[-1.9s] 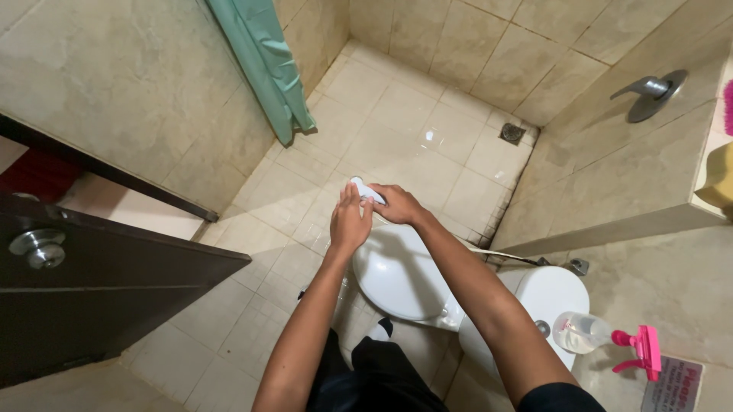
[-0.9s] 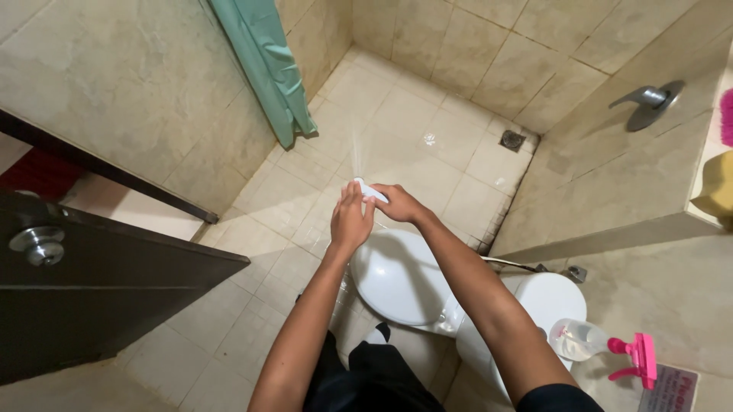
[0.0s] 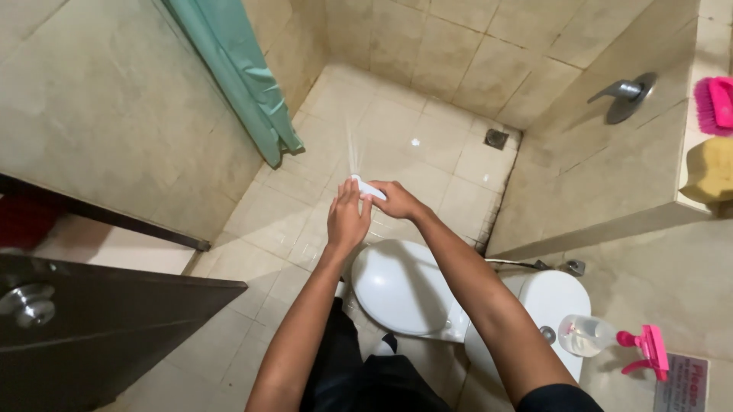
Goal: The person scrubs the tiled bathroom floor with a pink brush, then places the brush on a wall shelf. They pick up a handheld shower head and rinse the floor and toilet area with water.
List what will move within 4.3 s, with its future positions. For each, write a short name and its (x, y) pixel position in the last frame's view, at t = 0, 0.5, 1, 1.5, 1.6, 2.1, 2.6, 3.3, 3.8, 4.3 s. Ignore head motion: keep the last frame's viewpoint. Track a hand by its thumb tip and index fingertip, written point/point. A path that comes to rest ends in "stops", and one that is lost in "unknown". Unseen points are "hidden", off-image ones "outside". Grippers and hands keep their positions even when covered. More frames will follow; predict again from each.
white handheld shower sprayer with hose: (368, 189) (333, 148) (332, 131) (384, 141) (395, 145) (446, 176) (484, 201) (489, 211) (483, 206) (471, 218)
left hand: (368, 196)/(354, 178) (332, 156)/(320, 139) (332, 137)/(321, 122) (382, 145)/(373, 128) (393, 148)/(385, 132) (444, 177)/(438, 160) (486, 202)/(481, 182) (488, 212)/(487, 191) (479, 209)/(484, 188) (470, 219)/(473, 201)
right hand: (364, 195)/(360, 187) (328, 155)/(325, 148) (327, 136)/(326, 131) (377, 144)/(376, 140) (389, 148)/(387, 144) (438, 178)/(437, 173) (478, 203)/(475, 197) (480, 213)/(480, 205) (472, 207)/(482, 197) (463, 219)/(466, 214)

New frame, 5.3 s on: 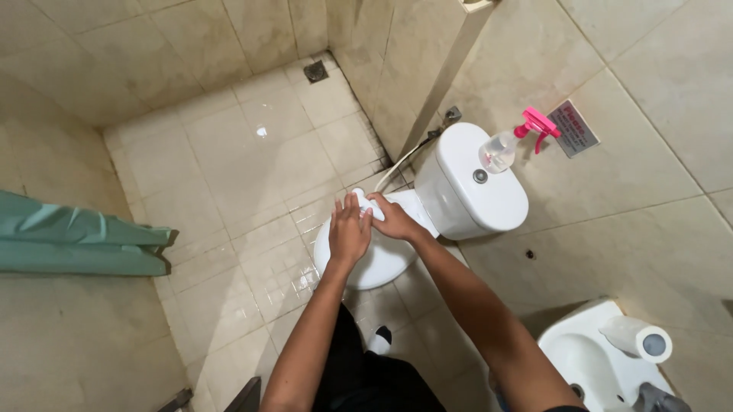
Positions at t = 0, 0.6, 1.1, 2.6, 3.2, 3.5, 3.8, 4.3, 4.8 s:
white handheld shower sprayer with hose: (369, 205) (345, 171) (318, 125) (356, 89) (329, 85) (302, 97) (265, 127) (252, 170) (268, 184)
left hand: (371, 211)/(354, 193) (348, 178)/(331, 160) (320, 132)/(305, 112) (364, 99)/(341, 76) (343, 97)/(316, 74) (318, 109)/(287, 88) (284, 138)/(248, 123) (273, 177)/(235, 171) (282, 193)/(247, 189)
right hand: (366, 215)/(367, 196) (345, 178)/(343, 164) (314, 131)/(314, 118) (357, 100)/(348, 83) (330, 96)/(317, 78) (303, 109)/(288, 91) (270, 136)/(251, 121) (259, 179)/(236, 169) (273, 195)/(251, 190)

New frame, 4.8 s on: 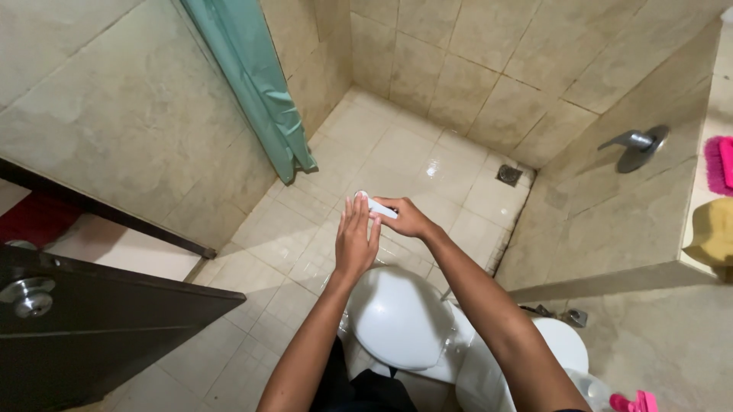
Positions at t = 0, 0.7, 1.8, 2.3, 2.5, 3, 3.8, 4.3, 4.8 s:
white handheld shower sprayer with hose: (378, 207) (381, 198) (362, 169) (357, 165) (354, 168) (355, 171) (388, 188) (434, 212) (480, 238)
left hand: (377, 221)/(364, 196) (378, 210)/(369, 187) (358, 177)/(353, 157) (352, 175)/(348, 155) (349, 177)/(345, 158) (350, 181)/(344, 162) (384, 196)/(378, 176) (430, 217)/(426, 196) (478, 244)/(473, 220)
right hand: (373, 216)/(366, 199) (375, 206)/(372, 195) (355, 175)/(356, 163) (351, 175)/(351, 161) (347, 175)/(348, 167) (348, 180)/(349, 172) (379, 194)/(381, 185) (425, 216)/(428, 206) (470, 242)/(473, 231)

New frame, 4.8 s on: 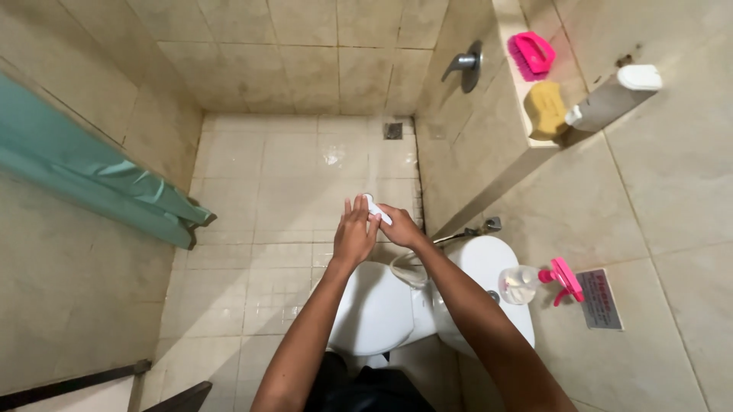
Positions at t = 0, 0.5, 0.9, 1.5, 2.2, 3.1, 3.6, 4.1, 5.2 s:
white handheld shower sprayer with hose: (378, 211) (405, 214) (406, 227) (362, 232) (315, 240) (265, 249) (258, 259) (263, 262) (265, 294)
left hand: (378, 217)/(364, 197) (409, 220)/(395, 198) (408, 232)/(397, 212) (361, 237)/(352, 218) (313, 248)/(303, 225) (265, 260)/(253, 238) (256, 266)/(242, 252) (266, 270)/(248, 259) (275, 303)/(246, 299)
right hand: (372, 218)/(370, 207) (400, 220)/(398, 209) (402, 233)/(398, 222) (355, 238)/(356, 227) (306, 249)/(310, 235) (258, 265)/(263, 244) (254, 269)/(253, 259) (261, 275)/(260, 266) (268, 308)/(258, 302)

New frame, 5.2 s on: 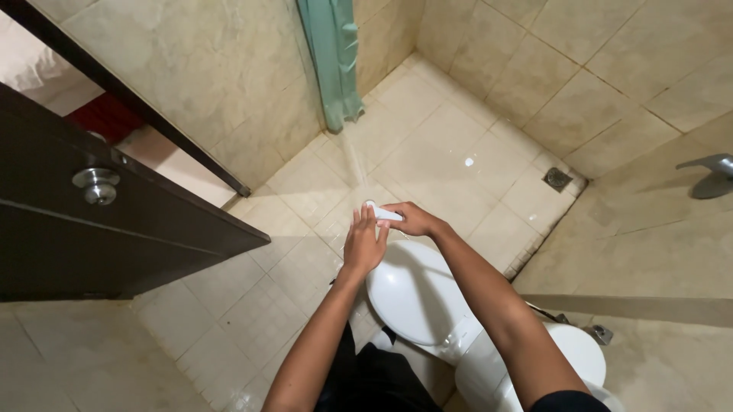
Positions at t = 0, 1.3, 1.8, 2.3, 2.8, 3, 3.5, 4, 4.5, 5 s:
white handheld shower sprayer with hose: (385, 213) (380, 179) (393, 202) (390, 213) (376, 215) (372, 214) (366, 206) (360, 186) (372, 181) (371, 174)
left hand: (387, 225)/(368, 205) (380, 200)/(367, 170) (391, 216)/(378, 190) (390, 225)/(374, 203) (376, 225)/(359, 208) (373, 224)/(355, 207) (366, 216)/(352, 200) (359, 196)/(347, 180) (368, 189)/(361, 172) (367, 182)/(361, 163)
right hand: (379, 224)/(374, 214) (374, 196)/(372, 167) (386, 214)/(382, 199) (383, 225)/(379, 214) (370, 227)/(367, 219) (365, 226)/(362, 219) (361, 217)/(359, 210) (356, 197)/(352, 190) (365, 189)/(364, 184) (362, 181)/(366, 173)

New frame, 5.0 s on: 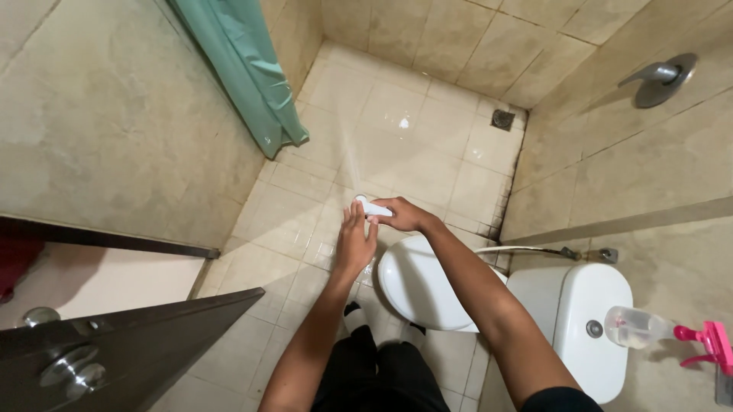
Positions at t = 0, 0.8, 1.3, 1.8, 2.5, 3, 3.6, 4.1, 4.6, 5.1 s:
white handheld shower sprayer with hose: (373, 208) (431, 218) (474, 241) (511, 272) (514, 283) (492, 284) (491, 273) (500, 252) (501, 246) (500, 225)
left hand: (375, 220)/(358, 201) (429, 226)/(419, 205) (474, 249)/(464, 227) (513, 279)/(503, 254) (517, 289)/(513, 263) (493, 287)/(494, 264) (489, 277)/(491, 254) (492, 258)/(496, 232) (495, 250)/(497, 225) (490, 234)/(493, 205)
right hand: (369, 220)/(365, 208) (425, 226)/(422, 220) (467, 248)/(462, 237) (503, 275)/(496, 267) (503, 282)/(499, 275) (486, 283)/(484, 275) (479, 275)/(489, 265) (489, 257)/(501, 246) (495, 249)/(501, 239) (489, 230)/(504, 215)

